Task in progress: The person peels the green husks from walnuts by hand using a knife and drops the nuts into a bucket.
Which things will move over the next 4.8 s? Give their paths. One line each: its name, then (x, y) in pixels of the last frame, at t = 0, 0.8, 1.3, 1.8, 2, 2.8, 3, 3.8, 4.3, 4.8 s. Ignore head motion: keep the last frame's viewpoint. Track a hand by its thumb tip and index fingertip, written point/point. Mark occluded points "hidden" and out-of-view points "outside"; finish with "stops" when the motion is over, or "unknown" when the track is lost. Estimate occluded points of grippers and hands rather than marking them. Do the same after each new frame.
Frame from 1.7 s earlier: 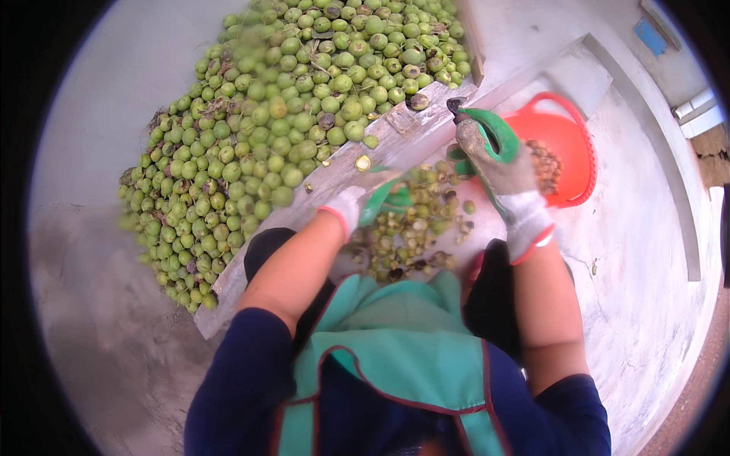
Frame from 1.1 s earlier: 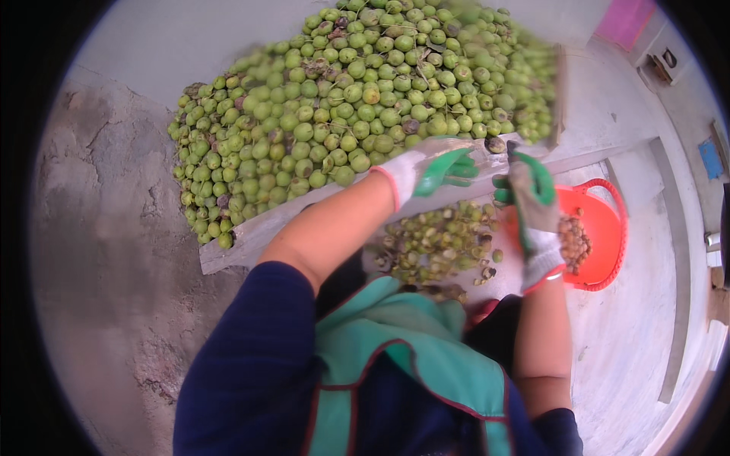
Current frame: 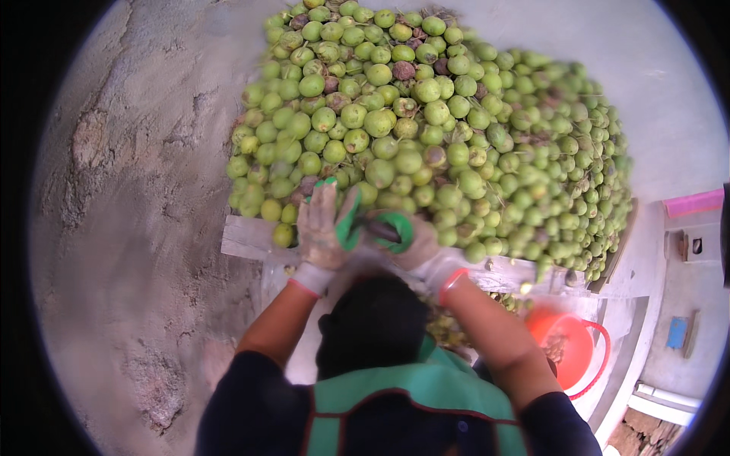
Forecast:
curved knife with dark handle: (380, 230) (392, 208) (473, 238) (469, 262) (475, 266) (477, 272) (519, 267) (559, 366) (593, 368) (510, 329)
left hand: (360, 228)/(354, 189) (365, 146)/(365, 115) (424, 34)/(412, 27) (426, 43)/(414, 24) (429, 48)/(418, 25) (429, 41)/(415, 24) (466, 32)/(465, 31) (563, 345)/(573, 332) (535, 265)/(530, 239) (389, 320)/(382, 308)
right hand: (377, 240)/(378, 218) (378, 219)/(377, 191) (454, 243)/(465, 218) (453, 266)/(460, 242) (458, 271)/(468, 246) (462, 278)/(471, 253) (511, 271)/(494, 257) (569, 365)/(568, 351) (577, 359)/(576, 355) (499, 331)/(510, 324)

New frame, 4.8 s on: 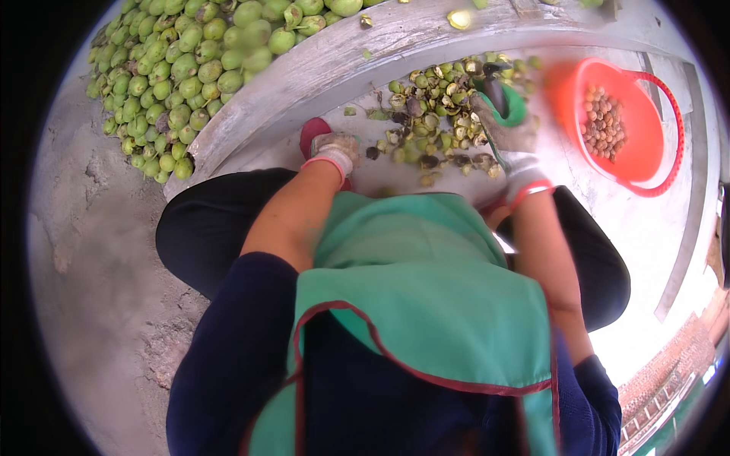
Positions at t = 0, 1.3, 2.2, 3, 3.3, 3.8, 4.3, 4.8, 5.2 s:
curved knife with dark handle: (493, 91) hidden hidden hidden outside (313, 34) (307, 31) (308, 46) (310, 46)
left hand: (354, 161)/(344, 153) (397, 206)/(400, 202) (411, 191)/(407, 196) outside (187, 92)/(155, 83) (196, 93)/(156, 93) (106, 57)/(90, 67) (230, 58)/(220, 33) (129, 57)/(117, 48)
right hand: (472, 99)/(495, 86) (428, 192)/(432, 180) (415, 196)/(414, 186) outside (272, 17)/(284, 3) (319, 43)/(311, 44) (301, 60)/(301, 47) (302, 77)/(303, 62) (308, 73)/(306, 55)

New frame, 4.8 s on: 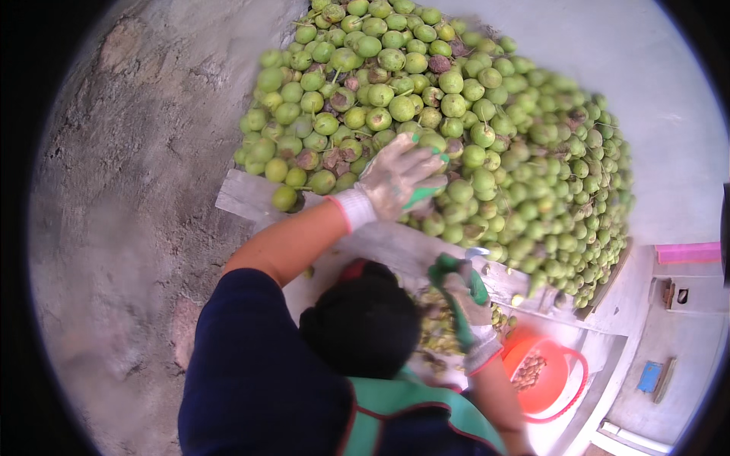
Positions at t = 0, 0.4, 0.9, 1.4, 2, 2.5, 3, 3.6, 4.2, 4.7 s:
curved knife with dark handle: (468, 264) (467, 264) (459, 275) (454, 273) (456, 284) (449, 281) (454, 288) (455, 291) (451, 288) (439, 282)
left hand: (421, 196)/(444, 178) (383, 52)/(393, 29) (298, 192)/(281, 153) (338, 61)/(331, 31) (271, 163)/(247, 134) (333, 89)/(315, 52) (288, 92)/(269, 57) (343, 25)/(331, 12) (288, 172)/(280, 167) (299, 166)/(285, 166)
right hand: (450, 279)/(450, 261) (453, 279)/(455, 260) (442, 293)/(445, 276) (437, 292)/(443, 274) (438, 302)/(443, 287) (434, 300)/(437, 282) (439, 307)/(444, 286) (440, 307)/(444, 292) (435, 309)/(444, 292) (422, 300)/(428, 281)

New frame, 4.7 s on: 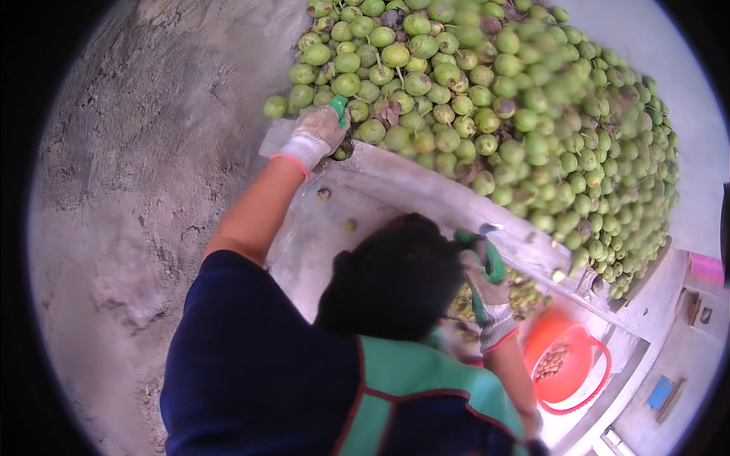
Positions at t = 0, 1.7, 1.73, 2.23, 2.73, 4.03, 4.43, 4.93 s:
curved knife with dark handle: (482, 243) (491, 239) (490, 238) (489, 238) (505, 241) (569, 355) (560, 357) (542, 288)
left hand: (346, 116)/(331, 116) (341, 126)/(325, 116) (343, 125)/(324, 114) (338, 130)/(331, 129) (336, 117)/(322, 105) (555, 337)/(580, 327) (536, 149)/(542, 110) (288, 145)/(268, 159)
right hand: (464, 260)/(472, 241) (484, 245)/(468, 237) (484, 245)/(468, 237) (488, 244)/(472, 238) (499, 249)/(489, 241) (577, 358)/(578, 338) (574, 355)/(575, 344) (552, 281)/(549, 270)

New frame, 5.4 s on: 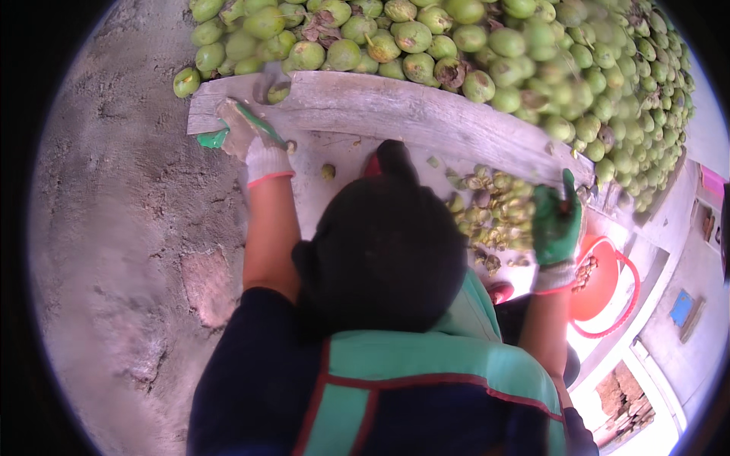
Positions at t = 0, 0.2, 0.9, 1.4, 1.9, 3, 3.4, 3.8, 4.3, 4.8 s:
curved knife with dark handle: (565, 205) (576, 189) (560, 212) (549, 225) (585, 243) (567, 241) (568, 238) (636, 271) (657, 303) (644, 279)
walnut with brown-patched green husk: hidden hidden hidden hidden hidden hidden hidden outside (645, 291) (632, 262)
left hand: (226, 102)/(222, 121) (221, 103)/(223, 110) (414, 158)/(400, 146) (197, 151)/(196, 149) outside outside outside unknown
right hand: (570, 191)/(563, 172) (564, 189)/(556, 172) (394, 219)/(385, 206) (541, 224)/(548, 213) (573, 245)/(586, 239) (557, 244)/(568, 233) (557, 237)/(570, 225) (621, 270)/(625, 243) (648, 311)/(659, 276) (631, 285)/(646, 268)

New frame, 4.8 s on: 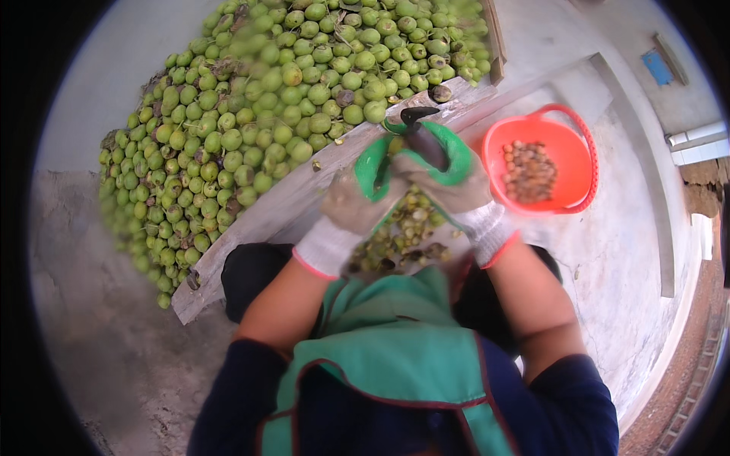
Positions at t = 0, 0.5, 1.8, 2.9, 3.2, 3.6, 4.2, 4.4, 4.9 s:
curved knife with dark handle: (421, 137) (408, 152) (452, 158) (463, 163) (417, 190) (528, 142) (390, 135) (376, 134) (369, 147)
walnut with brown-patched green husk: (397, 148) hidden (412, 179) (385, 170) hidden hidden hidden hidden hidden
left hand: (397, 177)/(388, 142) (396, 194)/(392, 151) (404, 206)/(397, 160) (361, 160)/(413, 174) (408, 204)/(411, 192) (424, 198)/(420, 197) (357, 159)/(364, 160) (345, 151)/(340, 164) (284, 159)/(278, 157)
right hand: (399, 165)/(417, 128) (389, 177)/(400, 146) (440, 178)/(417, 148) (445, 183)/(460, 142) (405, 215)/(408, 168) (512, 154)/(527, 129) (371, 155)/(382, 126) (358, 152)/(370, 125) (351, 158)/(350, 135)

